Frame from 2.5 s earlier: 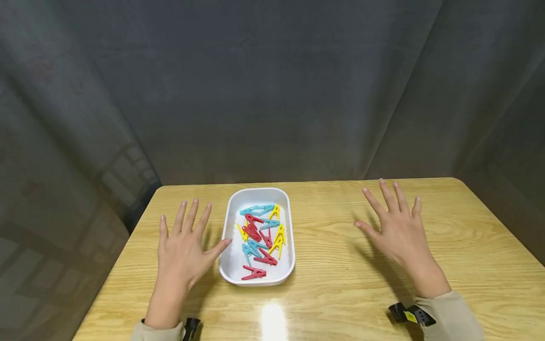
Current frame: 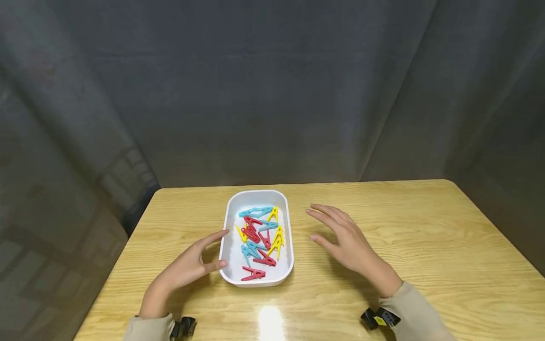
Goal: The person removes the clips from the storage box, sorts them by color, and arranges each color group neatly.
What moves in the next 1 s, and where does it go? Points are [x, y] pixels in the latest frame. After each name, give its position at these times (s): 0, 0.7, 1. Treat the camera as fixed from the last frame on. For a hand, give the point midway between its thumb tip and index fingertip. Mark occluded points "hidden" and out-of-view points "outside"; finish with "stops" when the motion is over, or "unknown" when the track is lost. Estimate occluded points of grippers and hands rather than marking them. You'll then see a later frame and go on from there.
right hand: [312, 225] [260, 244] [247, 251]

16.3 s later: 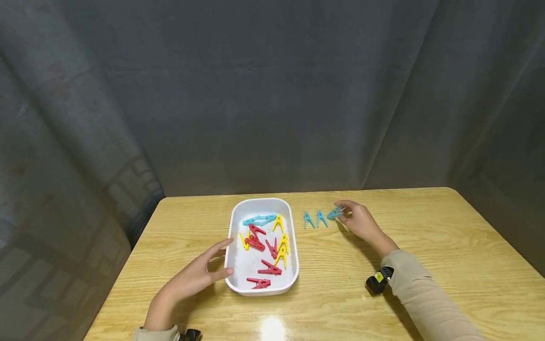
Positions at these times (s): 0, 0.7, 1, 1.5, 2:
right hand: [342, 212] [338, 224] [337, 225] [331, 218] [302, 210]

